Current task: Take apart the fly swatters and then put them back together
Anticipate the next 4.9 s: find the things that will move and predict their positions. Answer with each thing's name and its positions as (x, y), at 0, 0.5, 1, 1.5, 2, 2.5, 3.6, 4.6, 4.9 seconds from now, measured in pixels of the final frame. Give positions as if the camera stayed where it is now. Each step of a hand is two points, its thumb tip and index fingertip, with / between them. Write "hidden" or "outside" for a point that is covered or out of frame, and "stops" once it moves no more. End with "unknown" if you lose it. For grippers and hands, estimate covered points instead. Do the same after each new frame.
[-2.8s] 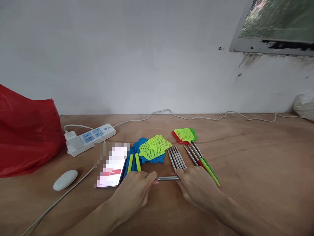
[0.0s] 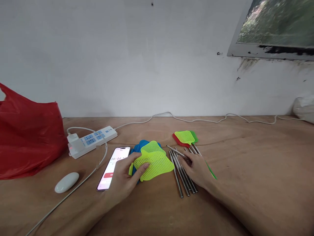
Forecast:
lime green swatter head: (154, 167) (151, 183) (153, 193) (153, 197) (152, 201) (149, 205) (147, 138) (130, 153) (130, 154)
telescopic metal rod: (179, 153) (177, 145) (183, 150) (182, 159) (181, 161) (180, 162) (181, 148) (169, 171) (170, 171)
left hand: (147, 162)/(146, 158) (155, 168)/(155, 164) (161, 178)/(161, 178) (163, 183)/(160, 184) (164, 186)/(161, 191) (164, 186)/(159, 192) (141, 147)/(145, 153) (149, 158)/(149, 158) (150, 159)/(150, 161)
right hand: (179, 158)/(183, 164) (184, 150)/(184, 149) (190, 144)/(187, 147) (189, 143)/(187, 152) (188, 144)/(186, 154) (184, 149)/(182, 158) (190, 146)/(186, 146) (170, 177)/(165, 177) (169, 175)/(163, 172)

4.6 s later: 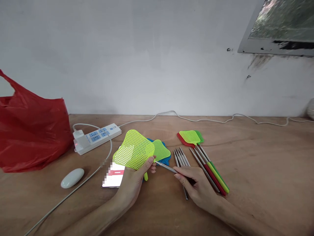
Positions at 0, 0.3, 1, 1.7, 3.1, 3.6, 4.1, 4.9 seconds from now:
lime green swatter head: (135, 151) (135, 152) (144, 136) (180, 123) (204, 129) (215, 137) (214, 141) (206, 147)
telescopic metal rod: (174, 171) (175, 171) (177, 164) (187, 163) (183, 162) (184, 161) (180, 162) (177, 165)
lime green handle grip: (146, 176) (146, 176) (146, 176) (144, 167) (164, 180) (164, 180) (161, 176) (163, 176)
left hand: (155, 158)/(154, 157) (155, 159)/(155, 160) (159, 158)/(159, 158) (149, 164)/(148, 151) (171, 179)/(174, 174) (170, 179)/(171, 180) (168, 174)/(167, 182) (168, 175)/(169, 183)
right hand: (175, 178)/(170, 177) (175, 175)/(168, 172) (181, 165)/(175, 170) (184, 155)/(183, 158) (188, 156)/(186, 154) (194, 150)/(190, 154) (186, 156)/(180, 160) (186, 157)/(182, 161)

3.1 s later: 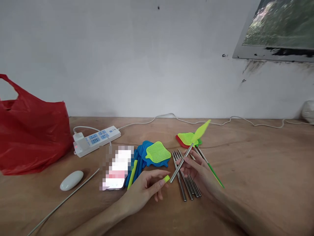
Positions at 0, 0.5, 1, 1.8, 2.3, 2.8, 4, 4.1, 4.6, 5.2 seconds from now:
lime green swatter head: (201, 131) (211, 139) (209, 143) (202, 149) (203, 145) (203, 144) (186, 136) (185, 137) (181, 136) (182, 140)
telescopic metal rod: (181, 164) (181, 163) (176, 164) (173, 167) (173, 168) (178, 166) (197, 154) (196, 153) (194, 152) (194, 159)
lime green handle grip: (163, 181) (162, 181) (160, 178) (161, 177) (162, 179) (166, 179) (219, 186) (219, 186) (217, 187) (211, 187)
left hand: (170, 180)/(173, 176) (169, 180)/(170, 181) (166, 175)/(166, 184) (167, 176)/(168, 185) (168, 179)/(168, 186) (169, 183)/(166, 193) (168, 182)/(168, 192) (167, 181)/(167, 191) (168, 181)/(168, 192) (168, 184)/(168, 194)
right hand: (186, 157)/(184, 155) (191, 151)/(188, 156) (184, 158)/(178, 161) (184, 159)/(181, 163) (187, 155)/(184, 159) (189, 153)/(186, 158) (195, 153)/(202, 162) (195, 154)/(202, 162) (194, 154)/(198, 163) (193, 156)/(196, 158)

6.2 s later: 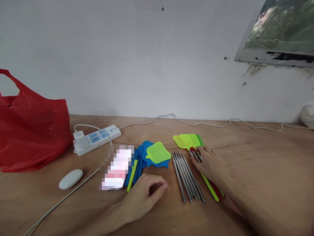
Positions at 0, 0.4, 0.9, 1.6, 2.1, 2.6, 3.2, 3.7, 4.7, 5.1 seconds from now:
lime green swatter head: (158, 153) (158, 153) (158, 153) (160, 154) (161, 156) (160, 155) (160, 156) (165, 173) stops
telescopic metal rod: (178, 178) (178, 178) (178, 178) (178, 178) (178, 178) (177, 179) (183, 169) (176, 156) (166, 180) (167, 182)
left hand: (166, 186)/(168, 196) (157, 174)/(163, 172) (153, 170)/(153, 159) (150, 165)/(154, 163) (151, 164)/(154, 165) (152, 163)/(156, 164) (151, 162)/(156, 161) (159, 176)/(161, 174) (157, 181)/(153, 188) (145, 181)/(139, 191)
right hand: (195, 157)/(197, 154) (193, 154)/(194, 153) (177, 174)/(182, 178) (176, 179)/(184, 184) (175, 177)/(183, 184) (176, 176)/(183, 182) (181, 168)/(186, 175) (185, 161)/(182, 161) (178, 181)/(182, 187) (190, 182)/(194, 191)

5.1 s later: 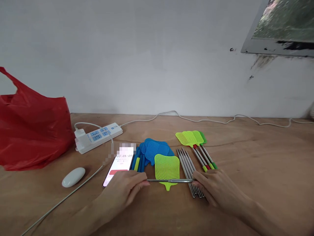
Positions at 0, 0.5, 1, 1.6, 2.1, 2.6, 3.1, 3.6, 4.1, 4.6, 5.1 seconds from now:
telescopic metal rod: (170, 180) (178, 185) (179, 187) (181, 187) (183, 186) (184, 189) (182, 186) (184, 187) (179, 187) (181, 193) (178, 189)
left hand: (148, 179)/(142, 189) (165, 188)/(161, 192) (154, 182)/(151, 193) (148, 186)/(148, 197) (145, 186)/(148, 196) (167, 198)/(166, 196) (147, 181)/(146, 193) (148, 189)/(140, 196) (146, 186)/(139, 195) (155, 197)/(148, 203) (149, 190)/(141, 199)
right hand: (194, 179)/(199, 189) (193, 185)/(198, 195) (202, 187)/(207, 197) (210, 185)/(215, 196) (194, 186)/(191, 190) (196, 190)/(196, 196) (210, 184)/(211, 192) (211, 188)/(210, 195) (210, 188)/(212, 194) (200, 196)/(204, 205) (206, 191)/(209, 195)

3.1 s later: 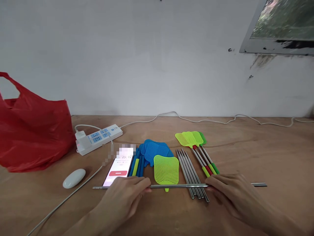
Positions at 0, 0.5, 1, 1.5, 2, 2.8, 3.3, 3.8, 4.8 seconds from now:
telescopic metal rod: (180, 186) (182, 187) (178, 186) (179, 193) (176, 189) (180, 198) (179, 197) (178, 190) (189, 150)
left hand: (145, 181)/(145, 192) (147, 189)/(139, 195) (144, 186)/(138, 195) (153, 196)/(147, 203) (147, 189)/(140, 199) (166, 202)/(162, 206) (158, 198)/(156, 206) (165, 191)/(161, 196) (162, 181)/(170, 176)
right hand: (208, 184)/(209, 192) (209, 188)/(208, 194) (207, 188)/(211, 194) (197, 195)/(202, 204) (204, 191)/(208, 195) (188, 197)/(194, 204) (191, 193)/(196, 203) (190, 191)/(194, 198) (191, 156)/(189, 160)

